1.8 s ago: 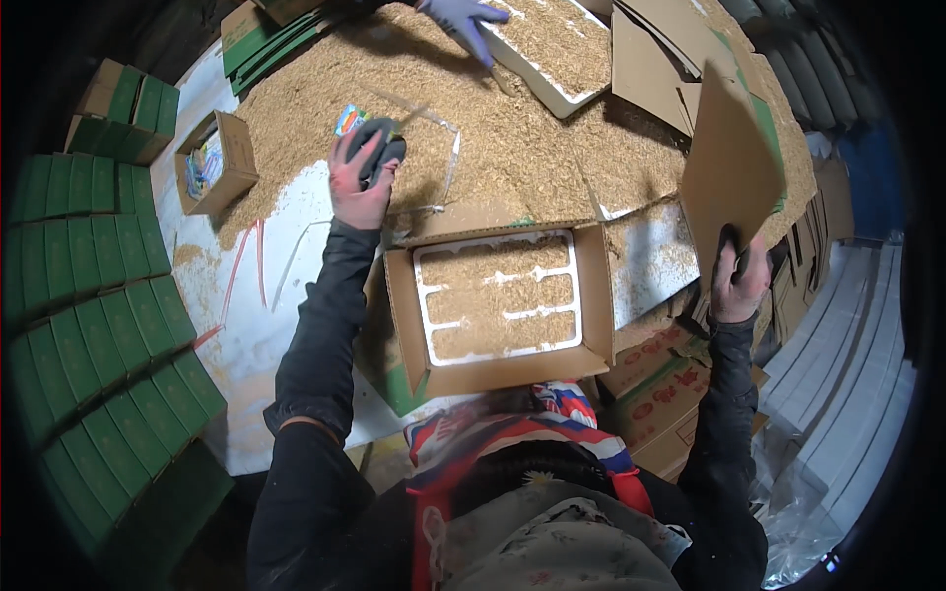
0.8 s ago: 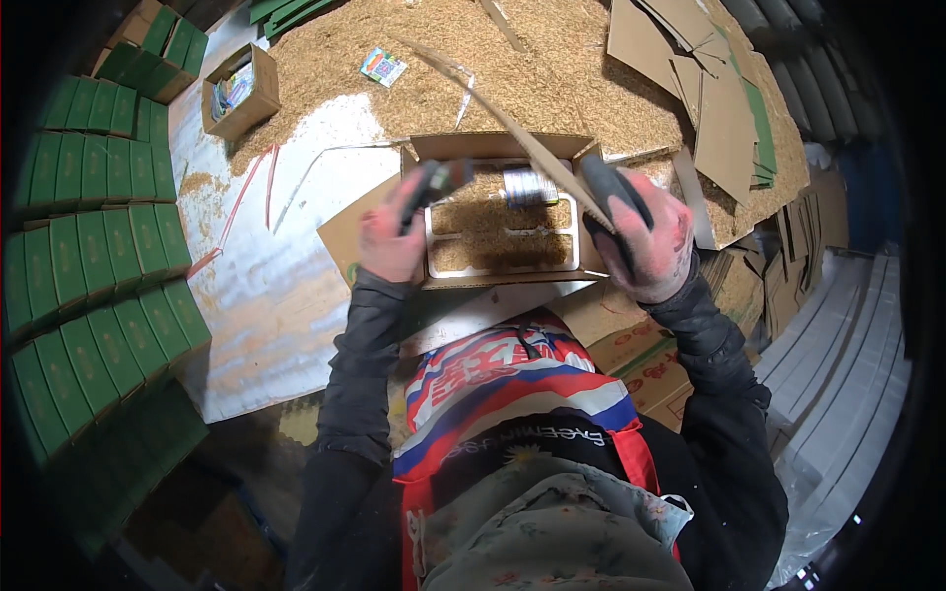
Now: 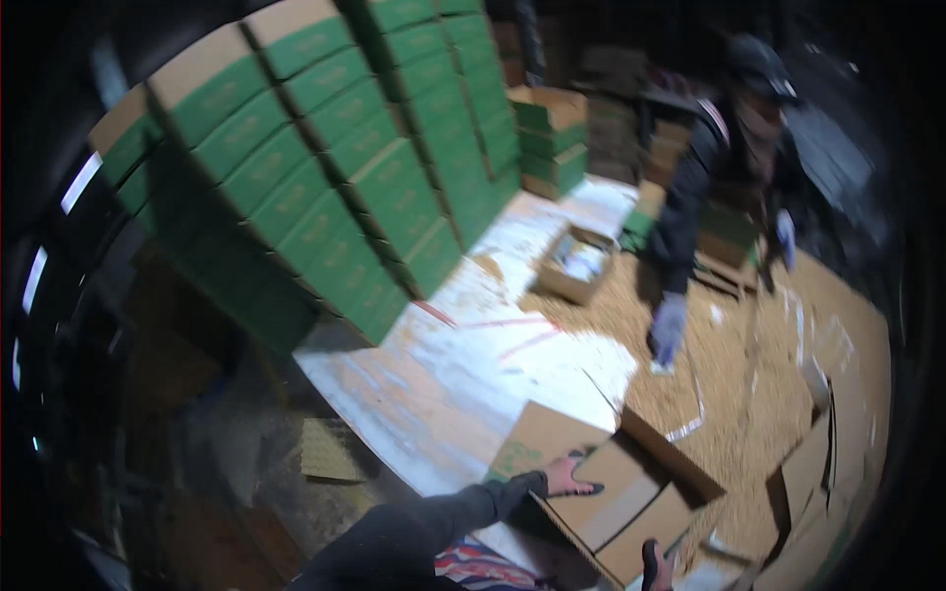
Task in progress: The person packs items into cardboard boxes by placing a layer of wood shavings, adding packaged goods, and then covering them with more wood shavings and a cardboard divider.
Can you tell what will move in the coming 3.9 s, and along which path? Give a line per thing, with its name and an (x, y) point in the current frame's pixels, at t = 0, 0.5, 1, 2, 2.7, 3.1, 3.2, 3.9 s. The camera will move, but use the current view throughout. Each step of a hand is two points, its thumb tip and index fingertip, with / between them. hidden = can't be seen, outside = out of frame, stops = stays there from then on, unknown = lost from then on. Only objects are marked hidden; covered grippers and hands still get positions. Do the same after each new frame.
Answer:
green and brown cardboard box: (628, 499) (415, 37) outside hidden hidden hidden hidden hidden
green and brown cardboard box: (535, 440) (535, 440) (546, 457) (568, 491) (594, 479) (606, 469) (579, 477) (603, 473)
left hand: (592, 490)/(593, 456) (179, 199)/(181, 194) (204, 138)/(177, 138) (515, 444)/(512, 441) (533, 445)/(542, 443) (506, 418)/(515, 396) (524, 418)/(537, 396) (594, 390)/(595, 354)
right hand: (661, 539)/(657, 530) (518, 85)/(496, 79) outside (558, 501)/(597, 486) (608, 522)/(616, 497) (629, 556)/(638, 542) (600, 577)/(604, 566) (624, 516)/(668, 499)

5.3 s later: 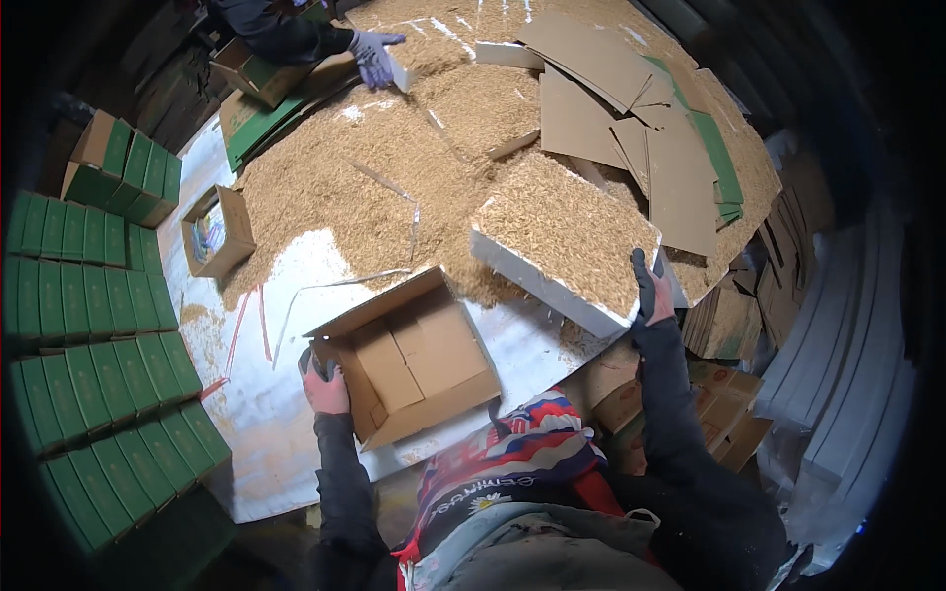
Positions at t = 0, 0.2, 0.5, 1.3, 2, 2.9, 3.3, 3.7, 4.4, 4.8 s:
green and brown cardboard box: (406, 359) (416, 401) (416, 401) (472, 317) (459, 328) (302, 485) (215, 491) (225, 505) stops
white foam tray of shavings: (565, 241) (412, 268) (448, 302) (469, 315) hidden hidden hidden hidden hidden hidden
brown cardboard divider sheet: (579, 118) (579, 118) (579, 118) (579, 118) (439, 327) (296, 493) (210, 506) hidden hidden hidden
stack of flattened green boxes: (714, 160) (714, 160) (714, 160) (714, 160) (714, 160) (714, 160) (714, 160) (714, 160) (693, 154) (750, 95)
left hand: (337, 366)/(320, 347) (373, 309)/(364, 294) (378, 303)/(375, 288) (386, 334)/(357, 311) (385, 338)/(367, 319) (387, 538)/(386, 534) (255, 527)/(247, 515) (254, 485)/(242, 482) (621, 219)/(602, 208) (590, 129)/(575, 139)
right hand: (632, 259)/(640, 239) (542, 285)/(527, 259) (532, 281)/(519, 268) (565, 211)/(563, 182) (471, 374)/(456, 357) (334, 442)/(326, 426) (237, 487)/(247, 467) (361, 386)/(355, 366) (709, 162)/(701, 174) (797, 98)/(792, 96)

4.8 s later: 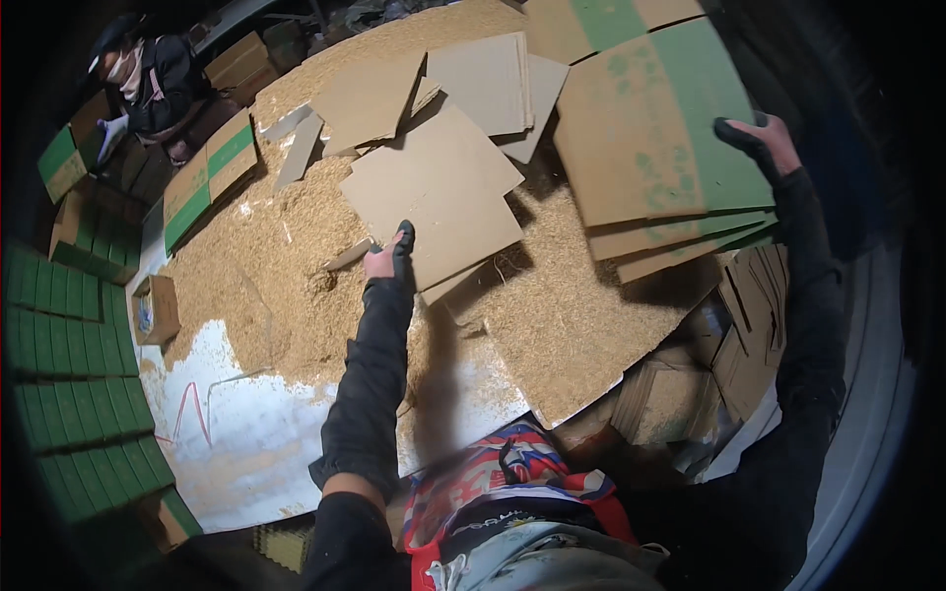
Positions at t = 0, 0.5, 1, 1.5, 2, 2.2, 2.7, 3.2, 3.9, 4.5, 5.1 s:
stack of flattened green boxes: (658, 133) (412, 238) (361, 417) (322, 428) stops
green and brown cardboard box: hidden hidden (338, 415) (269, 477) (257, 451) (351, 388) (354, 394) (336, 433) (343, 418) (363, 464) (360, 397)
white foam tray of shavings: (562, 347) (562, 347) (562, 347) (562, 347) (562, 347) (562, 347) (562, 347) (562, 347) (560, 371) (347, 386) (356, 403)
left hand: (409, 228)/(404, 237) (192, 411)/(203, 388) (297, 470)/(298, 462) (254, 475)/(257, 473) (199, 417)/(170, 389) (369, 391)/(376, 359) (270, 364)/(232, 324) (268, 464)/(264, 439) (276, 418)/(265, 398) (280, 379)/(275, 361) (310, 389)/(292, 360)
right hand: (726, 122)/(722, 121) (632, 186)/(603, 131) (351, 383)/(336, 351) (305, 455)/(281, 448) (388, 439)/(379, 439) (410, 431)/(383, 419) (393, 390)/(412, 318) (386, 420)/(404, 389) (630, 404)/(606, 391) (416, 374)/(408, 358) (387, 376)/(370, 356)

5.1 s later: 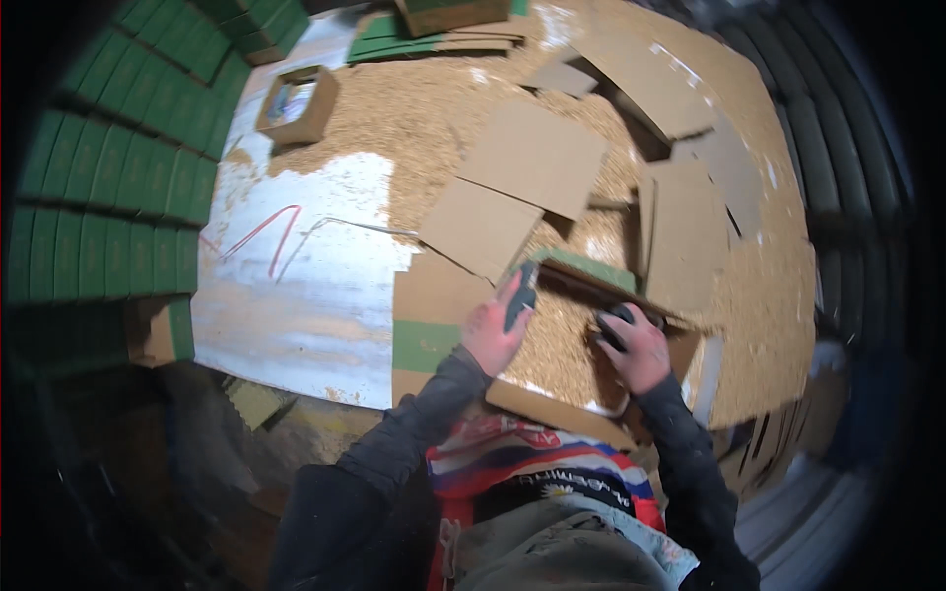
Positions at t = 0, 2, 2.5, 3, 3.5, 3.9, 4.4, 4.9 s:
bunch of colourful leaflets: hidden (514, 116) (589, 224) stops
colourful printed leaflet: hidden hidden hidden hidden (588, 145) (605, 212) (619, 299) (624, 377)
large creased cardboard sheet: (687, 236) (719, 247) (799, 315) (788, 365) (813, 395) (630, 348) (669, 337) (659, 352)
left hand: (528, 313)/(520, 270) (485, 121)/(490, 115) (607, 210)/(619, 184) (546, 196)/(537, 145) (555, 221)/(572, 176) (485, 261)/(487, 217) (559, 333)/(571, 320) (495, 349)/(491, 313)
right hand: (607, 342)/(607, 316) (749, 325)/(755, 309) (778, 371)/(802, 354) (786, 383)/(805, 360) (767, 413)/(789, 397) (616, 413)/(612, 403) (707, 364)/(739, 333) (781, 381)/(788, 346)

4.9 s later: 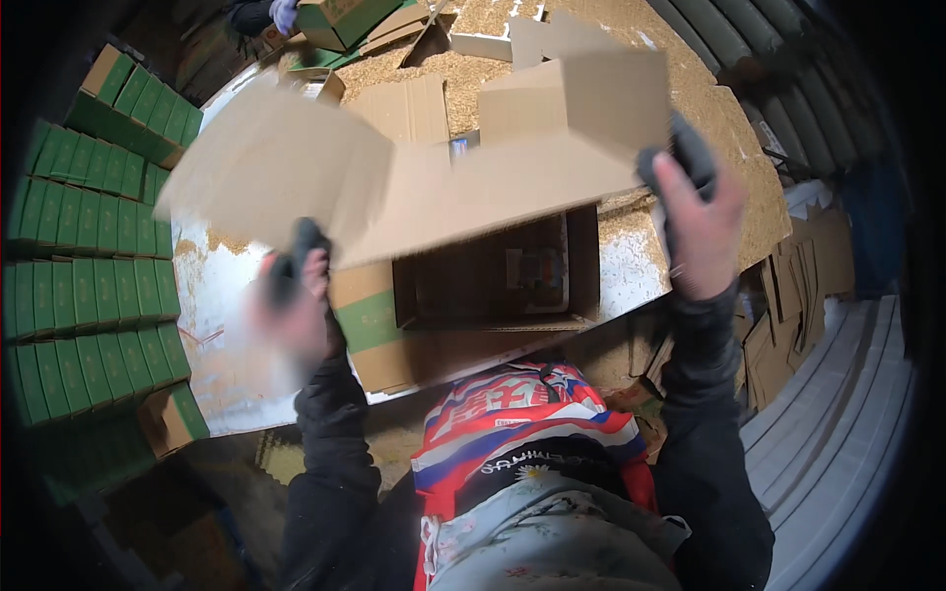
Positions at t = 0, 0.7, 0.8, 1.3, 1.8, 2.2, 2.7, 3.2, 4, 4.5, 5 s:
green and brown cardboard box: (173, 418) (173, 418) (173, 418) (173, 418) (173, 418) (173, 418) (173, 418) (173, 418) (167, 414) (214, 364) hidden
brown cardboard divider sheet: hidden hidden hidden hidden hidden hidden hidden hidden (163, 412) (218, 365) hidden
green and brown cardboard box: (497, 269) (497, 269) (497, 269) (497, 269) (497, 269) (497, 269) (497, 269) (475, 249) (257, 365) (253, 350) (201, 353)
large creased cardboard sheet: (429, 185) (476, 123) (457, 144) (530, 151) (479, 232) (531, 238) (497, 241) (476, 256) hidden hidden hidden
torn cardboard piece: hidden hidden hidden (607, 34) (503, 43) stops
left hand: (329, 262)/(316, 236) (419, 104)/(379, 76) (392, 142)/(379, 132) (448, 263)/(472, 206) (602, 292)/(619, 257) (572, 365)/(590, 326) (563, 294)/(570, 276) (386, 260)/(373, 240) (199, 404)/(170, 407) (254, 340)/(235, 345) (199, 381)/(215, 362)
right hand: (651, 157)/(648, 127) (670, 84)/(691, 57) (658, 83)/(685, 55) (635, 69)/(635, 34) (617, 180)/(620, 150) (628, 206)/(629, 179) (618, 229)/(617, 204) (567, 252)/(563, 232) (336, 326)/(338, 331) (332, 325)/(333, 326) (256, 336)/(257, 327)

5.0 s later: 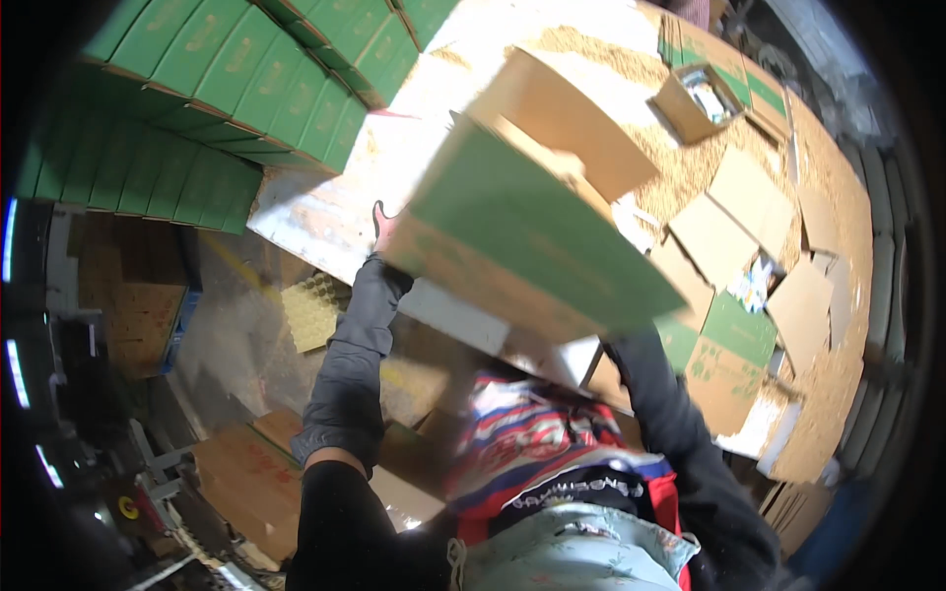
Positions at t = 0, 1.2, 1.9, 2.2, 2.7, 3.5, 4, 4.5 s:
green and brown cardboard box: (532, 207) (494, 185) stops
green and brown cardboard box: hidden (778, 377) (776, 364) (773, 394) (768, 352) (743, 367) (742, 366) (728, 425)
white foam tray of shavings: hidden hidden hidden hidden hidden (778, 379) (777, 358) (747, 316)
left hand: (410, 203)/(445, 201) (659, 318)/(645, 309) (736, 316)/(726, 294) (776, 356)/(810, 338) (808, 260)/(808, 236) (682, 312)/(680, 284) (684, 309)/(680, 283) (696, 288)/(696, 281)
right hand: (593, 254)/(575, 236) (801, 425)/(793, 408) (781, 387)/(794, 358) (787, 392)/(798, 367) (776, 368)/(811, 353) (786, 385)/(781, 397) (791, 394)/(792, 392) (788, 413)/(800, 386)

